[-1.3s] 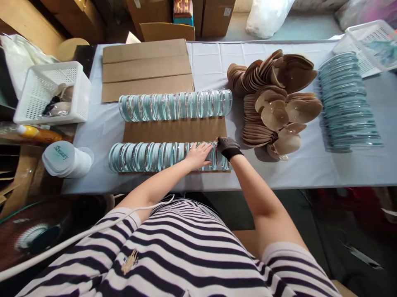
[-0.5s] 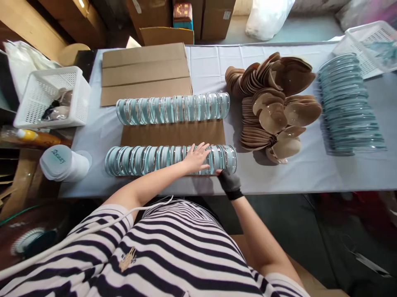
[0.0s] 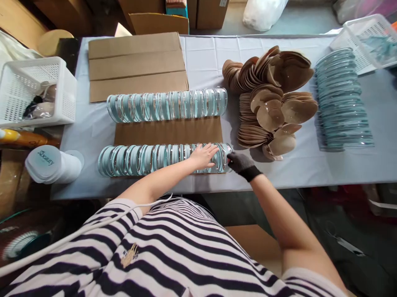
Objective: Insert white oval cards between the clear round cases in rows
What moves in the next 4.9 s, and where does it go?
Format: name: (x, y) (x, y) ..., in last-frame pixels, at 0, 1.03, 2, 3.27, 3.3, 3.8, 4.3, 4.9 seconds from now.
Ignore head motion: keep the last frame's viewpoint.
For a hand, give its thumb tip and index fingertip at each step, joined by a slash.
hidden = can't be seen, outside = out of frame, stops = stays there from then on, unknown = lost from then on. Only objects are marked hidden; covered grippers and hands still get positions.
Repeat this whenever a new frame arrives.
handful of white oval cards: (44, 163) (28, 164) outside (159, 156) (163, 157) (228, 134) stops
white oval card: hidden hidden hidden (162, 154) (171, 154) (235, 177) (230, 162) hidden
left hand: (214, 163)/(218, 148) (30, 167)/(25, 169) unknown
right hand: (226, 160)/(224, 160) (36, 161)/(53, 148) (4, 151)/(29, 150) (176, 165)/(174, 158) (188, 167)/(186, 160) (245, 187)/(243, 183) (236, 166)/(233, 165) (224, 170)/(222, 168)

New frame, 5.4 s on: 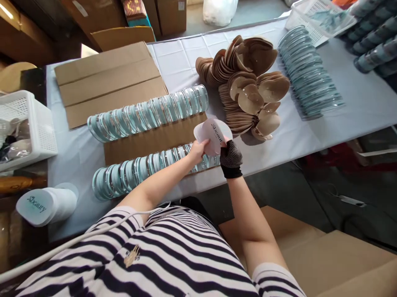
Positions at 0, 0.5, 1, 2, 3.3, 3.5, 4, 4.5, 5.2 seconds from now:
handful of white oval cards: (212, 134) (199, 130) (201, 131) (194, 141) (188, 137) (185, 142) (173, 138) stops
white oval card: (213, 137) (216, 164) (212, 157) hidden hidden hidden hidden hidden hidden
white oval card: hidden hidden hidden hidden hidden (191, 141) (188, 169) (185, 166) hidden
left hand: (210, 139)/(208, 137) (196, 134)/(196, 130) (198, 135)/(197, 130) (193, 142)/(193, 140) (185, 141)/(185, 138) (186, 146)/(185, 143) (170, 140)/(170, 137) stops
right hand: (227, 141)/(227, 136) (222, 169)/(223, 171) (213, 163)/(213, 163) unknown

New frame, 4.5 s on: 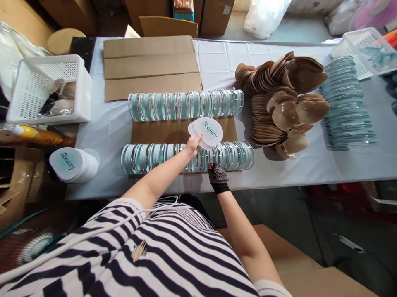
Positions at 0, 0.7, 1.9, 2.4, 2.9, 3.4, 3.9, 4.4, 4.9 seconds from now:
handful of white oval cards: (206, 132) (207, 131) (189, 131) (190, 133) (192, 135) (192, 143) (187, 145) (175, 132) (176, 132)
white oval card: hidden hidden hidden hidden hidden (200, 144) (193, 146) (188, 176) (186, 160)
left hand: (203, 133)/(203, 130) (204, 133)/(204, 130) (187, 134)/(187, 131) (189, 134)/(188, 132) (190, 136)/(190, 135) (190, 145)/(189, 143) (186, 147)/(186, 145) (172, 133)/(172, 130) (172, 133)/(173, 130)
right hand: (210, 165)/(211, 166) (202, 165)/(202, 162) (197, 170)/(200, 169) (196, 166)/(195, 166) (200, 156)/(202, 157) (198, 153)/(208, 150) (198, 157)/(208, 149) (190, 183)/(194, 182) (185, 168)/(186, 168)

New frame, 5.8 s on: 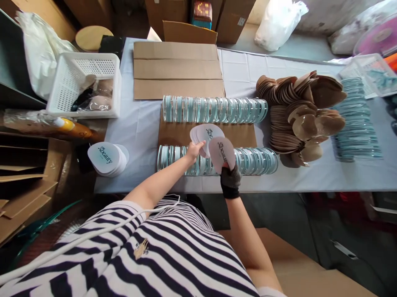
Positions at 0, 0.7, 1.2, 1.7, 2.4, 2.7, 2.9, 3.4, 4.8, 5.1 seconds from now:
handful of white oval cards: (206, 138) (197, 136) (198, 136) (198, 138) (183, 136) (184, 138) (184, 137) (185, 138) (169, 136) (168, 136)
white oval card: (222, 154) (204, 162) hidden hidden hidden hidden hidden hidden hidden hidden
white oval card: hidden hidden hidden hidden (196, 183) (190, 166) (191, 165) hidden hidden hidden
left hand: (205, 141)/(203, 140) (195, 137)/(194, 135) (196, 137)/(195, 136) (197, 139)/(196, 137) (182, 137)/(181, 135) (182, 139)/(182, 136) (181, 138)/(180, 136) (184, 139)/(183, 138) (166, 137)/(166, 133) (167, 137)/(166, 135)
right hand: (222, 166)/(224, 163) (205, 171)/(205, 171) (196, 171)/(196, 171) (205, 159)/(207, 161) (199, 187)/(202, 183) (189, 174)/(193, 172) (192, 173)/(192, 173) (198, 159)/(200, 154) (178, 170)/(178, 171) (173, 169)/(172, 171)

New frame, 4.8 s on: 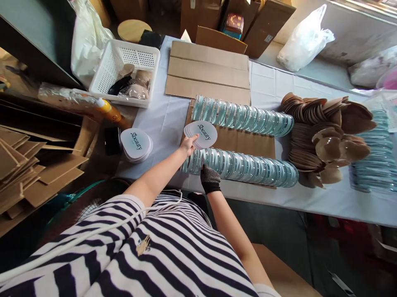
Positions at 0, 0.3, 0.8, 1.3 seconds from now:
handful of white oval cards: (201, 134) (201, 133) (203, 140) (188, 132)
white oval card: hidden hidden (210, 141) (191, 162)
left hand: (199, 134)/(197, 131) (200, 135)/(198, 132) (204, 142)/(202, 139) (189, 132)/(186, 128)
right hand: (203, 168)/(202, 169) (200, 166)/(197, 168) (215, 150)/(215, 147) (192, 174)/(193, 168)

